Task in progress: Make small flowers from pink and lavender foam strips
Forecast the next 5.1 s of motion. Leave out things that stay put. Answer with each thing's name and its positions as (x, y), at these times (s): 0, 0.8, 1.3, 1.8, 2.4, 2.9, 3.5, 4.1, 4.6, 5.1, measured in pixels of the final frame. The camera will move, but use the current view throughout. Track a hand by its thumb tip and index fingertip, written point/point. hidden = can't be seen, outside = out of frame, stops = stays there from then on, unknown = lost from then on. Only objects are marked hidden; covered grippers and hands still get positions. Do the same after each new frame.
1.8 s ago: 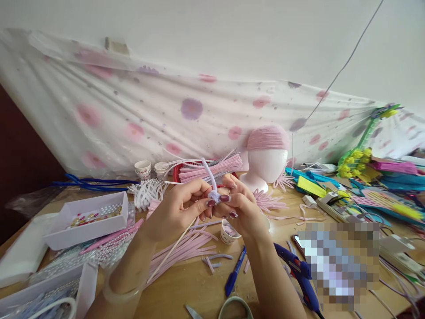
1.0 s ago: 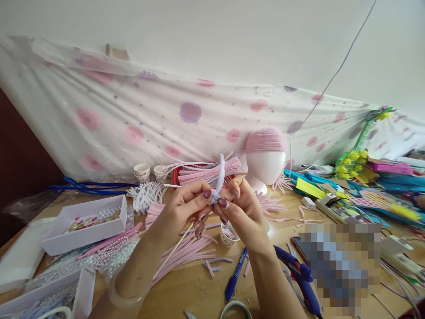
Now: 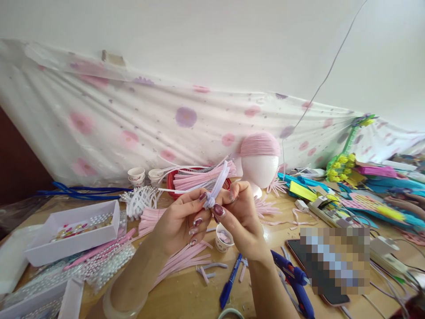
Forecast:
lavender pipe-cleaner flower: (210, 201) (211, 198) (209, 207) (208, 187) (203, 190) (205, 196) (207, 193) (212, 199) (204, 214) (198, 211)
left hand: (208, 201)/(207, 203) (209, 194)/(208, 204) (209, 203)/(204, 214) (213, 197)/(209, 198) (207, 197)/(205, 201) (210, 203)/(207, 207) (205, 191)/(205, 205) (214, 200)/(215, 211) (201, 203)/(216, 197) (202, 197)/(198, 193)
right hand: (219, 207)/(233, 202) (217, 202)/(227, 198) (212, 209)/(216, 224) (215, 198)/(210, 206) (213, 197)/(203, 201) (211, 199)/(214, 217) (211, 202)/(212, 216) (214, 201)/(222, 214) (209, 214)/(214, 228) (210, 217)/(206, 228)

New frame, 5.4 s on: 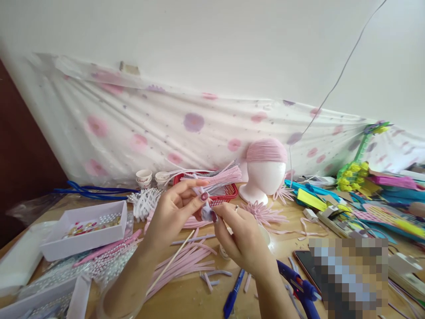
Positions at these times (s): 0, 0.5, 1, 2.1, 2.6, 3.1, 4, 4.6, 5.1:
lavender pipe-cleaner flower: (207, 210) (208, 201) (208, 205) (216, 198) (213, 197) (215, 197) (219, 205) (219, 212) (211, 195)
left hand: (207, 194)/(207, 185) (208, 205)/(215, 196) (207, 202)/(211, 202) (211, 195)/(216, 192) (210, 194)/(214, 192) (214, 200)/(223, 190) (218, 216)/(215, 208) (215, 217)/(210, 216) (208, 196)/(207, 196)
right hand: (218, 217)/(210, 223) (216, 208)/(215, 220) (210, 204)/(214, 218) (225, 191)/(221, 211) (218, 197)/(215, 207) (217, 193)/(216, 205) (224, 193)/(223, 199) (229, 199)/(230, 207) (233, 187)/(233, 187)

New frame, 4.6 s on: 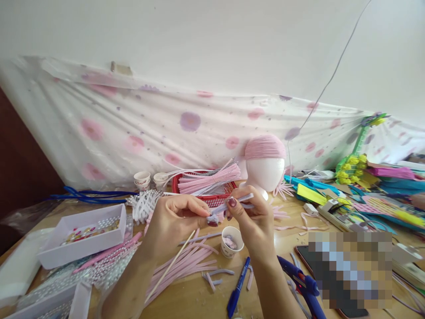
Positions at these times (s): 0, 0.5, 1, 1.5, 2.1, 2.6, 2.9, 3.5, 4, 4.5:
lavender pipe-cleaner flower: (218, 213) (209, 195) (214, 194) (220, 204) (223, 210) (233, 202) (230, 207) (229, 219) (221, 244) (232, 217)
left hand: (214, 217)/(209, 217) (207, 196)/(206, 197) (213, 199)/(213, 204) (214, 208)/(217, 203) (211, 214)/(227, 210) (225, 207)/(233, 205) (229, 219)/(228, 222) (222, 228)/(223, 247) (216, 258)/(225, 266) (229, 214)/(229, 234)
right hand: (227, 199)/(229, 207) (231, 186)/(232, 186) (217, 196)/(223, 215) (224, 198)/(227, 221) (222, 199)/(231, 226) (229, 198)/(245, 210) (227, 202)/(242, 220) (230, 213)/(235, 236) (224, 249)/(224, 256) (239, 211)/(242, 233)

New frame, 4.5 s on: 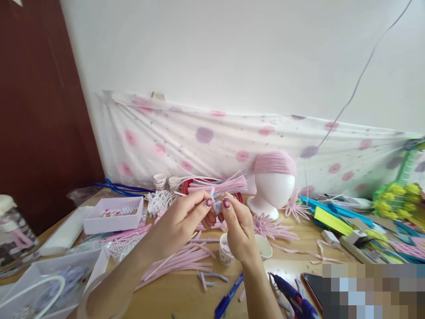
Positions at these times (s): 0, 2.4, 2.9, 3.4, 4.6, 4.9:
lavender pipe-cleaner flower: (217, 206) (216, 199) (219, 202) (208, 193) (198, 198) (199, 204)
left hand: (213, 201)/(213, 218) (210, 198)/(213, 206) (213, 201)/(216, 208) (204, 194)/(205, 201) (193, 198)/(198, 199) (196, 208)/(201, 205)

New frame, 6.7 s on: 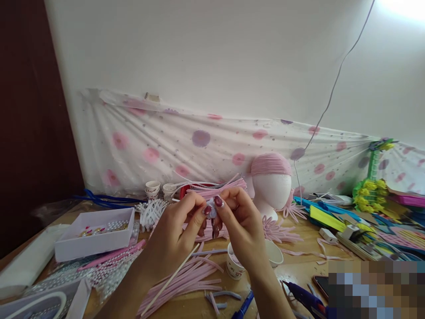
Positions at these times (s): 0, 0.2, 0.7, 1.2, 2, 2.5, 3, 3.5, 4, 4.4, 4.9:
lavender pipe-cleaner flower: (212, 209) (212, 202) (208, 206) (209, 205) (211, 205) (205, 211) (203, 207) (203, 204) (201, 209) (200, 217) (208, 209)
left hand: (207, 209)/(207, 222) (208, 206)/(210, 222) (206, 201)/(203, 221) (206, 213)/(206, 227) (208, 201)/(209, 217) (205, 198)/(203, 218) (201, 196)/(198, 216) (202, 198)/(196, 219) (202, 195)/(196, 218) (195, 194)/(192, 221) (209, 200)/(207, 213)
right hand: (218, 200)/(217, 208) (217, 200)/(213, 210) (213, 206)/(210, 210) (215, 203)/(213, 199) (215, 199)/(216, 221) (209, 205)/(210, 223) (207, 205)/(205, 221) (206, 205)/(206, 227) (206, 206)/(204, 229) (205, 215)/(208, 237) (211, 202)/(211, 228)

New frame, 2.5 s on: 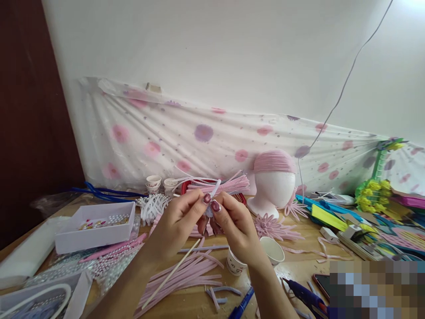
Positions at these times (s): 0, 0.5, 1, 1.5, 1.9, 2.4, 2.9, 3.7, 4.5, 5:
lavender pipe-cleaner flower: (210, 208) (207, 204) (207, 201) (205, 207) (204, 215) (213, 207) (213, 211) (215, 208) (217, 206) (218, 203)
left hand: (210, 195)/(207, 216) (206, 193)/(202, 214) (206, 195)/(199, 216) (206, 193)/(200, 216) (200, 191)/(196, 219) (214, 198)/(212, 210) (215, 201)/(209, 219) (214, 197)/(213, 216) (217, 198)/(217, 215) (217, 204)/(212, 212)
right hand: (214, 203)/(215, 222) (211, 203)/(209, 219) (211, 203)/(210, 225) (210, 204)/(208, 227) (210, 213)/(212, 236) (217, 200)/(215, 226) (217, 198)/(215, 223) (220, 197)/(217, 222) (222, 196)/(221, 221) (225, 192)/(220, 217)

